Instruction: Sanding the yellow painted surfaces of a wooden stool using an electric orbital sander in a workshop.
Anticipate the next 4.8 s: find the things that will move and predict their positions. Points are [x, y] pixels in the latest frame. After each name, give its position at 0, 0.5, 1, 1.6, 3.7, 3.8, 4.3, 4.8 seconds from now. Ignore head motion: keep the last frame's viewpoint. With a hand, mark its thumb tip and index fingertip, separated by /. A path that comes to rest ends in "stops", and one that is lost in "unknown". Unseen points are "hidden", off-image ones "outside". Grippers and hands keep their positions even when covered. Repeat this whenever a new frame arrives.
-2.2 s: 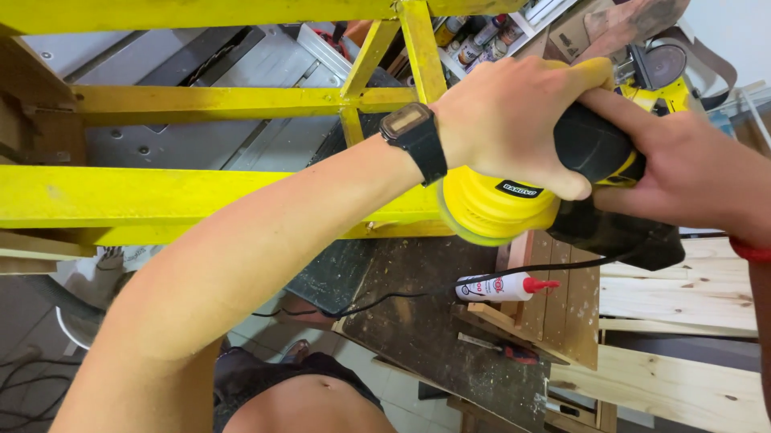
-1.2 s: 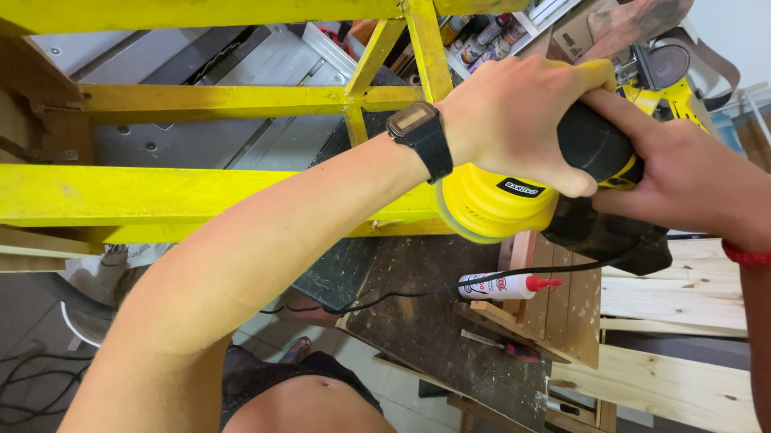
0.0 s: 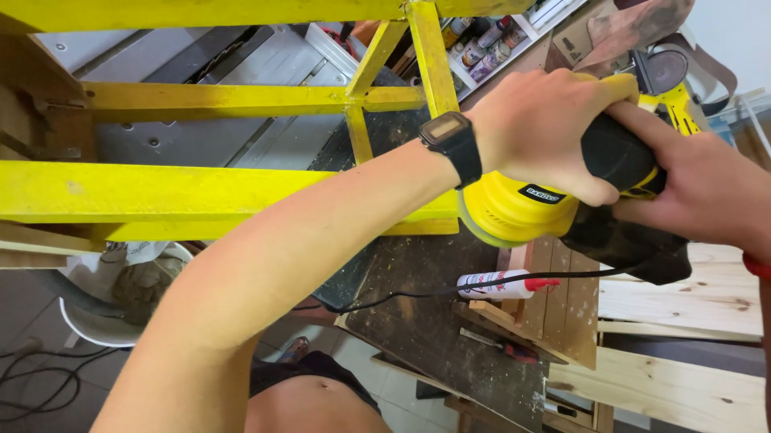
yellow and black orbital sander: [569, 180] [557, 187] [551, 208] [535, 237] [497, 155] [489, 139] [456, 105] [483, 127]
left hand: [605, 194]/[614, 117] [589, 197]/[597, 122] [567, 233]/[581, 148] [549, 284]/[589, 164] [524, 138]/[553, 40] [519, 126]/[548, 26] [481, 111]/outside [523, 135]/[503, 58]
right hand: [615, 210]/[600, 99] [604, 214]/[584, 99] [584, 238]/[565, 127] [585, 267]/[579, 166] [545, 176]/[558, 77] [541, 172]/[552, 63] [486, 130]/[478, 20] [511, 143]/[502, 32]

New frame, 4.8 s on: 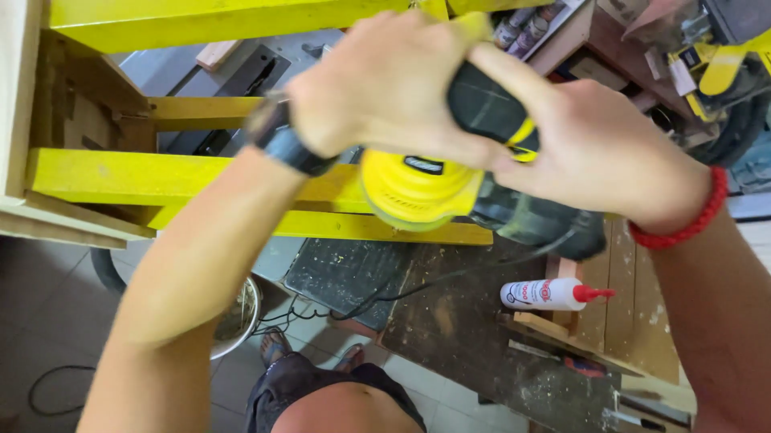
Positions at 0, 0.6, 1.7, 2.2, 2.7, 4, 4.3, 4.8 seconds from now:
yellow and black orbital sander: [464, 156] [561, 177] [280, 171] [490, 224] [565, 225] [423, 302] [420, 306] [437, 309]
left hand: [505, 165]/[474, 80] [618, 175]/[589, 100] [312, 189]/[284, 89] [520, 253]/[501, 154] [661, 286]/[681, 257] [514, 379]/[479, 374] [509, 372]/[505, 350] [415, 311]/[470, 326]
right hand: [501, 169]/[473, 49] [593, 184]/[593, 73] [299, 190]/[256, 78] [492, 259]/[495, 156] [613, 344]/[655, 272] [417, 350]/[428, 320] [413, 360]/[445, 311] [414, 343]/[477, 319]

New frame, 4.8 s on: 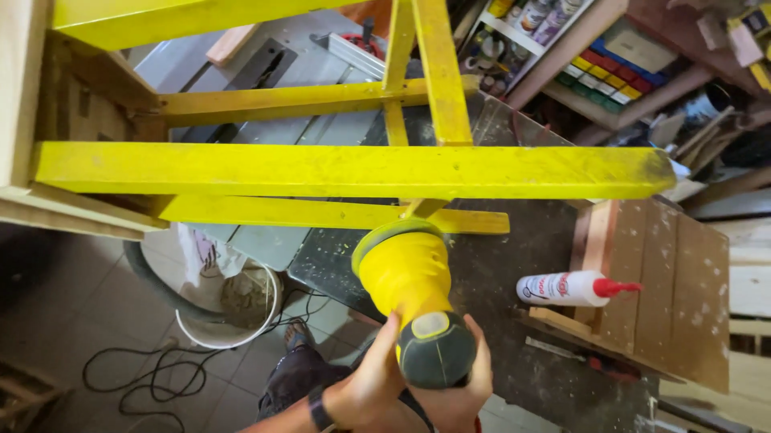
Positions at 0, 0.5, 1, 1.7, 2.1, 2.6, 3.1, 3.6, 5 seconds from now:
yellow and black orbital sander: [418, 301] [456, 272] [463, 275] [461, 274] [461, 276] [462, 274] [444, 272] [426, 289] [401, 277]
left hand: [392, 301]/[452, 319] [440, 283]/[479, 294] [445, 280]/[482, 292] [441, 277]/[483, 286] [439, 280]/[479, 289] [436, 281]/[475, 289] [415, 279]/[454, 282] [400, 302]/[435, 304] [368, 283]/[415, 293]
right hand: [394, 335]/[463, 312] [425, 344]/[512, 310] [428, 345]/[511, 308] [430, 344]/[510, 305] [430, 346]/[511, 308] [431, 346]/[512, 307] [428, 343]/[498, 294] [403, 338]/[481, 318] [371, 346]/[449, 315]

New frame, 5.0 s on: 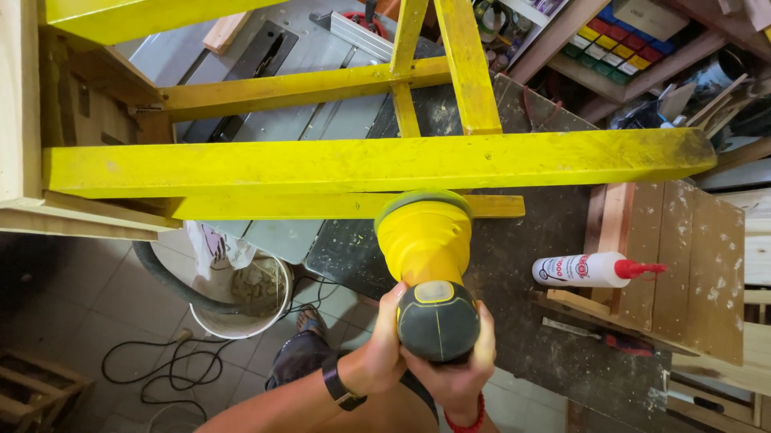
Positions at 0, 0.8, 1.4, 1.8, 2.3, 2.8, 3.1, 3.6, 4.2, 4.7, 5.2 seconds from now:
yellow and black orbital sander: [430, 272] [432, 271] [430, 263] [433, 261] [433, 260] [429, 261] [433, 262] [434, 264] [436, 263] [446, 261] [420, 266]
left hand: [398, 280]/[445, 287] [403, 284]/[449, 290] [401, 276]/[447, 279] [406, 277]/[453, 283] [405, 273]/[451, 277] [403, 275]/[446, 277] [405, 276]/[451, 277] [407, 276]/[452, 278] [409, 277]/[453, 280] [420, 277]/[467, 284] [390, 285]/[447, 289]
right hand: [403, 341]/[481, 309] [403, 324]/[484, 318] [402, 319]/[482, 310] [404, 294]/[489, 312] [402, 296]/[488, 306] [401, 321]/[483, 308] [401, 308]/[487, 308] [405, 316]/[488, 310] [408, 316]/[491, 312] [418, 303]/[502, 311] [393, 289]/[473, 310]

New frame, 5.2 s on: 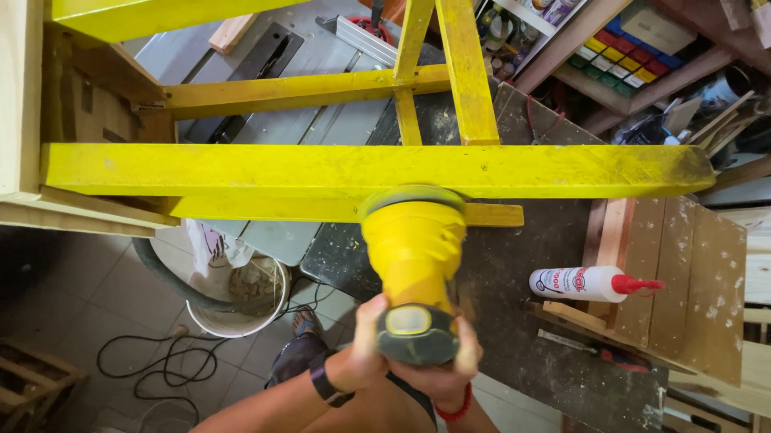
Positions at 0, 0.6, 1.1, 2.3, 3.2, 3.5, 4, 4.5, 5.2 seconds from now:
yellow and black orbital sander: [416, 274] [507, 264] [418, 257] [556, 242] [438, 256] [533, 246] [402, 260] [418, 252] [369, 260]
left hand: [385, 292]/[442, 298] [489, 289]/[525, 308] [246, 126]/[219, 160] [293, 157]/[257, 174] [291, 164]/[253, 181] [293, 166]/[254, 182] [289, 163]/[249, 176] [220, 156]/[198, 176] [222, 165]/[199, 180]
right hand: [386, 297]/[467, 321] [470, 311]/[556, 334] [384, 323]/[481, 306] [510, 284]/[641, 324] [406, 298]/[491, 331] [487, 292]/[607, 340] [374, 299]/[464, 329] [381, 294]/[477, 323] [345, 300]/[419, 339]

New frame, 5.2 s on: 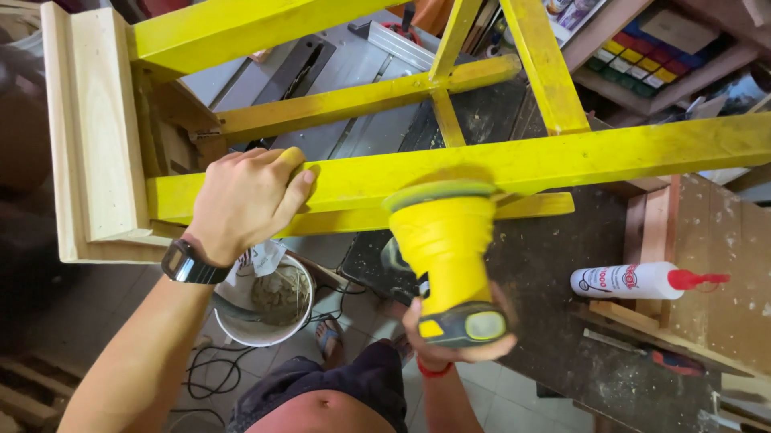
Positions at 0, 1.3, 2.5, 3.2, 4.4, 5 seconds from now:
yellow and black orbital sander: [453, 262] [444, 265] [415, 272] [436, 268] [422, 269] [483, 264]
left hand: [308, 170]/[281, 186] [313, 173]/[283, 189] [319, 181]/[286, 196] [316, 180]/[287, 195] [322, 188]/[298, 193] [320, 187]/[290, 199]
right hand: [426, 303]/[517, 340] [416, 303]/[504, 339] [394, 311]/[479, 345] [422, 307]/[510, 350] [398, 305]/[489, 349] [455, 297]/[554, 341]

